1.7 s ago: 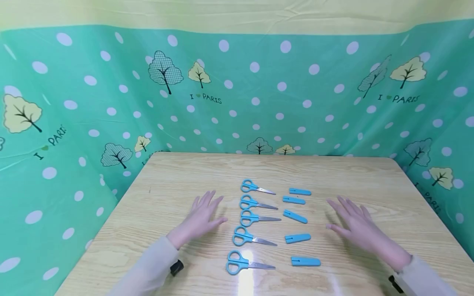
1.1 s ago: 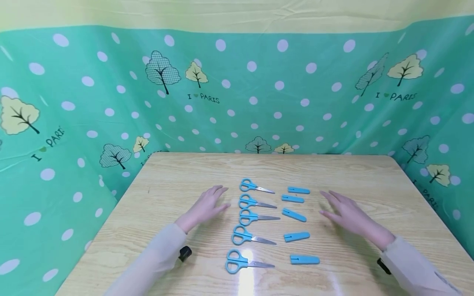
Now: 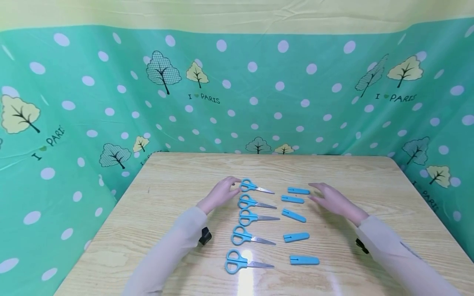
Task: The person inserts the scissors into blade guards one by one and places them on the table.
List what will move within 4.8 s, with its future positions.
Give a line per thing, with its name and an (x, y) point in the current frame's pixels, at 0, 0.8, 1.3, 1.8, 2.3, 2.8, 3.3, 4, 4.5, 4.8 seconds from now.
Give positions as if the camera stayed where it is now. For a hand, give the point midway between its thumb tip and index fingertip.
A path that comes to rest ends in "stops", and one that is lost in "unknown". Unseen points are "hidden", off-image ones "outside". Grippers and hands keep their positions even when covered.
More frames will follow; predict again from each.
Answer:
blue-handled scissors: (254, 187) (254, 187) (254, 187) (254, 188) (255, 188) (255, 186) (253, 183) (254, 187) (255, 196) (255, 202)
blue blade guard: (298, 191) (298, 191) (298, 191) (297, 190) (297, 190) (296, 190) (296, 188) (294, 189) (299, 198) (300, 205)
left hand: (239, 186) (245, 185) (245, 185) (245, 187) (246, 186) (245, 186) (244, 186) (245, 188) (245, 197) (244, 203)
right hand: (308, 190) (300, 188) (296, 188) (294, 190) (293, 192) (293, 192) (293, 190) (291, 190) (295, 201) (295, 208)

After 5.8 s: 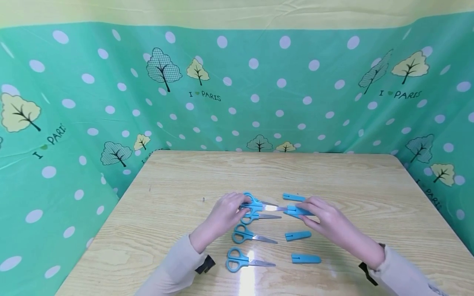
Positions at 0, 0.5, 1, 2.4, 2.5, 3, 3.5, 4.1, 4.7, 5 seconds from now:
blue-handled scissors: (260, 207) (264, 212) (266, 215) (267, 216) (268, 216) (269, 216) (270, 216) (272, 219) (281, 214) (293, 210)
blue blade guard: (299, 211) (294, 215) (292, 218) (291, 218) (290, 218) (290, 218) (290, 218) (292, 221) (302, 218) (316, 215)
left hand: (248, 208) (255, 214) (257, 216) (258, 219) (259, 220) (260, 220) (263, 220) (266, 220) (264, 218) (259, 219)
right hand: (297, 214) (289, 217) (286, 222) (287, 221) (287, 221) (286, 222) (286, 223) (285, 224) (296, 221) (310, 217)

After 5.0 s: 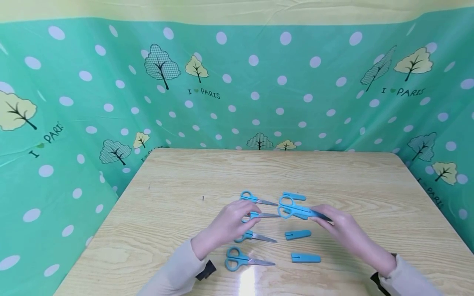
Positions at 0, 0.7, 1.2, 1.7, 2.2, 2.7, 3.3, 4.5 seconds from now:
blue-handled scissors: (293, 210) (320, 202) (333, 199) (344, 198) (344, 200) (344, 200) stops
blue blade guard: (316, 215) (343, 210) (355, 208) (364, 206) (363, 207) (363, 208) (362, 210) hidden
left hand: (258, 219) (243, 220) (233, 221) (227, 222) (222, 222) (215, 221) (211, 222) (218, 213)
right hand: (310, 217) (336, 212) (349, 208) (359, 206) (360, 208) (359, 210) (360, 214) (335, 205)

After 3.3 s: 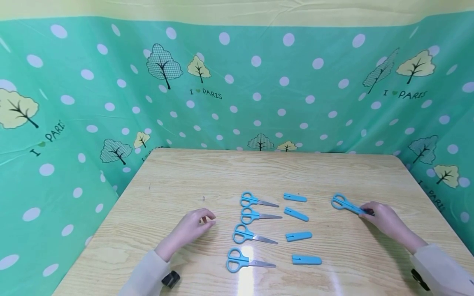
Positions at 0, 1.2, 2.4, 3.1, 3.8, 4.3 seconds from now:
left hand: (212, 223) (219, 213) (238, 202) (245, 200) stops
right hand: (361, 216) (337, 207) (302, 201) (295, 198) stops

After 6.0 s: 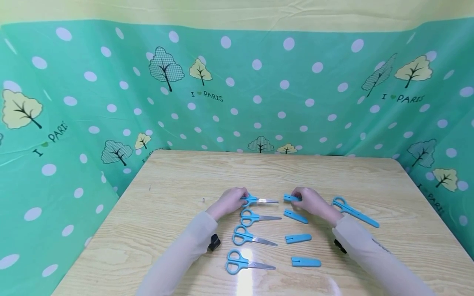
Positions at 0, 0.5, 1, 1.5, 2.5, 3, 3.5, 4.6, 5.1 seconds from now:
blue-handled scissors: (255, 200) (252, 201) (251, 206) (252, 212) (254, 217) (254, 217) (255, 217) (262, 222) (263, 223)
blue blade guard: (293, 198) (294, 202) (296, 209) (298, 217) (299, 222) (299, 222) (297, 224) (288, 226) (287, 226)
left hand: (245, 201) (244, 203) (242, 207) (243, 213) (245, 219) (243, 218) (247, 220) (254, 224) (254, 225)
right hand: (290, 201) (290, 205) (292, 211) (294, 219) (295, 224) (294, 224) (293, 227) (283, 229) (283, 230)

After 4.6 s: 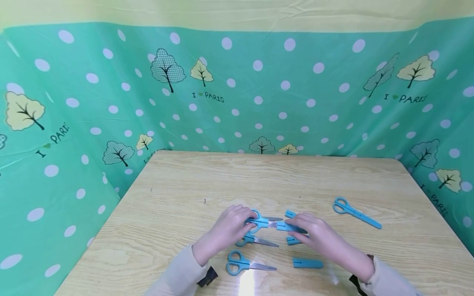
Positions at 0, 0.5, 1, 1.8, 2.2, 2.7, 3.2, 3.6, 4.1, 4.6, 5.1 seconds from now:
blue-handled scissors: (263, 223) (265, 224) (270, 224) (272, 227) (274, 226) (280, 220) (286, 212) (288, 205) (292, 195) (294, 191) (294, 190)
blue blade guard: (290, 227) (289, 227) (288, 227) (290, 228) (292, 229) (300, 223) (306, 216) (308, 209) (310, 199) (310, 195) (309, 193)
left hand: (255, 225) (256, 226) (259, 227) (264, 229) (265, 229) (261, 227) (253, 224) (247, 222) (239, 221) (234, 222) (229, 222)
right hand: (285, 231) (285, 231) (279, 230) (283, 232) (285, 231) (293, 226) (298, 218) (301, 210) (304, 201) (304, 196) (304, 194)

